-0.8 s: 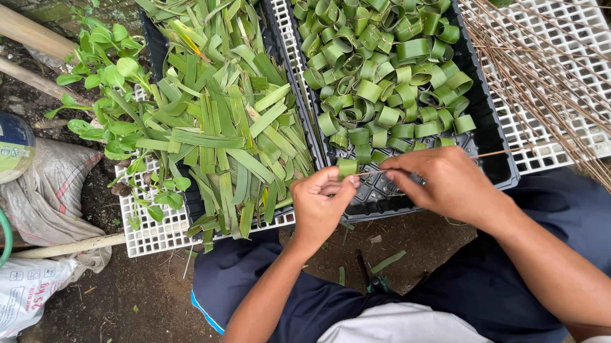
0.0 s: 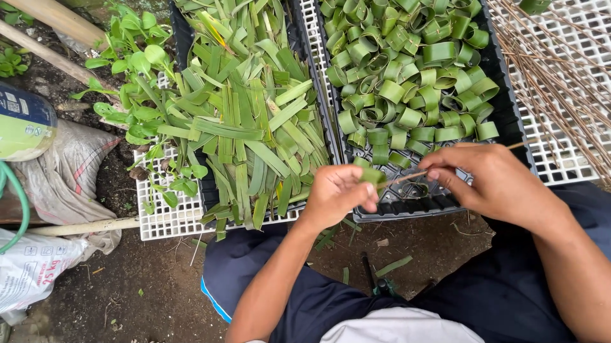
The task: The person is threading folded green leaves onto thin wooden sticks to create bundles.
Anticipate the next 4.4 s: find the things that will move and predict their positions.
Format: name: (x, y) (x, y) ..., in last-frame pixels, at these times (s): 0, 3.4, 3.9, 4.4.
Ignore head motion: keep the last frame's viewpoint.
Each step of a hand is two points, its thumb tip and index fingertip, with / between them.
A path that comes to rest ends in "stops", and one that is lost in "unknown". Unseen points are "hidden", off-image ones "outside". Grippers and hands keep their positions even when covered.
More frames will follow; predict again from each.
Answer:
thin wooden stick: (454, 164) (452, 131) stops
rolled green leaf ring: (372, 177) (465, 153) stops
right hand: (438, 179)/(424, 167) (315, 76)/(306, 73) (308, 109)/(297, 102) (299, 87)/(289, 85)

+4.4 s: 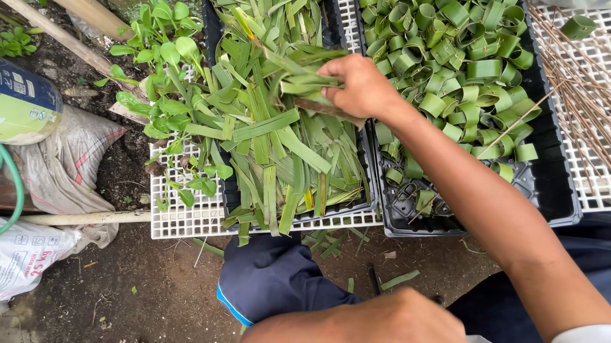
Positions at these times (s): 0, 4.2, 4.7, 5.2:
small bunch of green leaf strips: hidden (301, 33) (293, 73) (303, 106)
right hand: (330, 93)/(320, 90) (326, 40)/(311, 34) (300, 66)/(290, 63) (299, 107)/(297, 98)

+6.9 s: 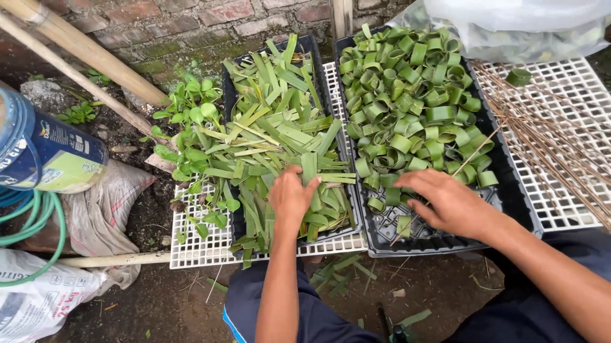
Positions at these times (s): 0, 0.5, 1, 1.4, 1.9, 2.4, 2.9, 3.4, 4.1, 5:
thin wooden stick: (449, 179) (449, 179) (449, 179) (449, 179) (449, 179) (449, 179) (449, 179) (449, 179) (460, 212) (470, 223)
green leaf strip: hidden (294, 178) (366, 208) (375, 207) (385, 219) (383, 219) (377, 203) (379, 204) (369, 201) (377, 206)
left hand: (314, 179)/(299, 172) (293, 177)/(290, 172) (362, 195)/(361, 191) (371, 201)/(374, 191) (372, 207)/(387, 208) (373, 210)/(384, 211) (375, 212)/(374, 211) (382, 213)/(382, 208) (369, 210)/(367, 203) (375, 212)/(382, 201)
right hand: (413, 197)/(396, 182) (409, 211)/(398, 203) (382, 230)/(369, 225) (385, 228)/(376, 229) (387, 223)/(384, 231) (390, 223)/(381, 231) (390, 219)/(384, 217) (389, 217)/(387, 217) stops

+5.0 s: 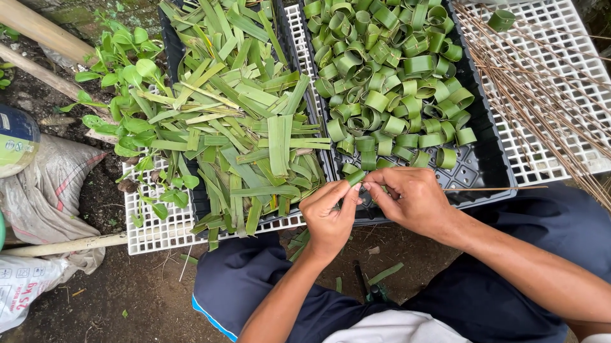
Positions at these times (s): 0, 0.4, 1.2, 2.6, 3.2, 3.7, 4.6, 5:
thin wooden stick: (454, 190) (453, 192) (433, 168) (448, 161) (432, 159) (432, 162) (439, 171) (455, 205)
green leaf strip: (355, 177) (353, 177) (348, 170) (357, 171) (361, 179) (360, 177) (350, 173) (333, 159)
left hand: (353, 184)/(360, 171) (353, 181)/(362, 175) (348, 175)/(354, 167) (355, 182)/(357, 170) (354, 190)/(359, 181) (353, 186)/(358, 178) (352, 182)/(351, 170) (332, 166)/(335, 160)
right hand: (371, 184)/(367, 184) (370, 184)/(363, 184) (367, 173)/(361, 169) (368, 175)/(367, 174) (372, 181)/(373, 184) (377, 176)/(373, 180) (387, 175)/(381, 176) (385, 180)/(373, 177)

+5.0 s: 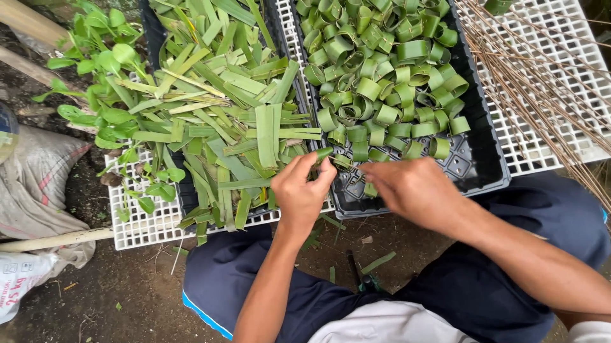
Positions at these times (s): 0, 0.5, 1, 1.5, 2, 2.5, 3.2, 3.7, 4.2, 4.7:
thin wooden stick: (449, 200) (463, 168) (472, 161) (410, 141) stops
broad green leaf strip: (267, 135) (267, 135) (267, 135) (273, 136) (273, 136) (275, 132) (275, 132) (275, 132) (281, 135) (277, 129)
left hand: (322, 161)/(325, 155) (320, 155)/(323, 148) (322, 155)/(321, 134) (266, 140)/(251, 129) (265, 138)/(252, 130) (254, 135)/(239, 129) (279, 138)/(268, 132) (250, 133)/(248, 126) (278, 135)/(269, 131) (255, 136)/(235, 121)
right hand: (377, 175)/(364, 172) (385, 160)/(381, 159) (406, 148)/(400, 145) (385, 165)/(376, 173) (385, 166)/(377, 174) (386, 168)/(378, 173) (385, 172)/(378, 175) (384, 172)/(379, 175) (385, 174)/(379, 176) (385, 172)/(378, 172)

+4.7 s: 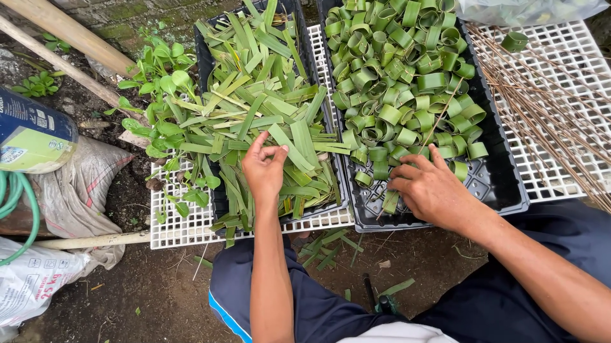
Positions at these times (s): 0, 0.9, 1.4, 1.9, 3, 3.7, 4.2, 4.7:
broad green leaf strip: (305, 144) (305, 144) (308, 145) (356, 172) (381, 193) (380, 197) (379, 188) (376, 182)
narrow green leaf strip: (290, 148) (262, 148) (275, 145) stops
left hand: (284, 150)/(268, 135) (299, 149)/(294, 147) (305, 146)/(299, 147) (355, 169)/(353, 170) (367, 186)/(381, 188) (368, 189)/(382, 196) (373, 198)/(372, 199) (377, 195)/(375, 193)
right hand: (403, 190)/(396, 189) (388, 193)/(385, 188) (390, 193)/(387, 189) (380, 199)/(367, 184) (379, 204)/(377, 213) (396, 197)/(380, 212) (386, 191)/(381, 208) (386, 192)/(381, 194)

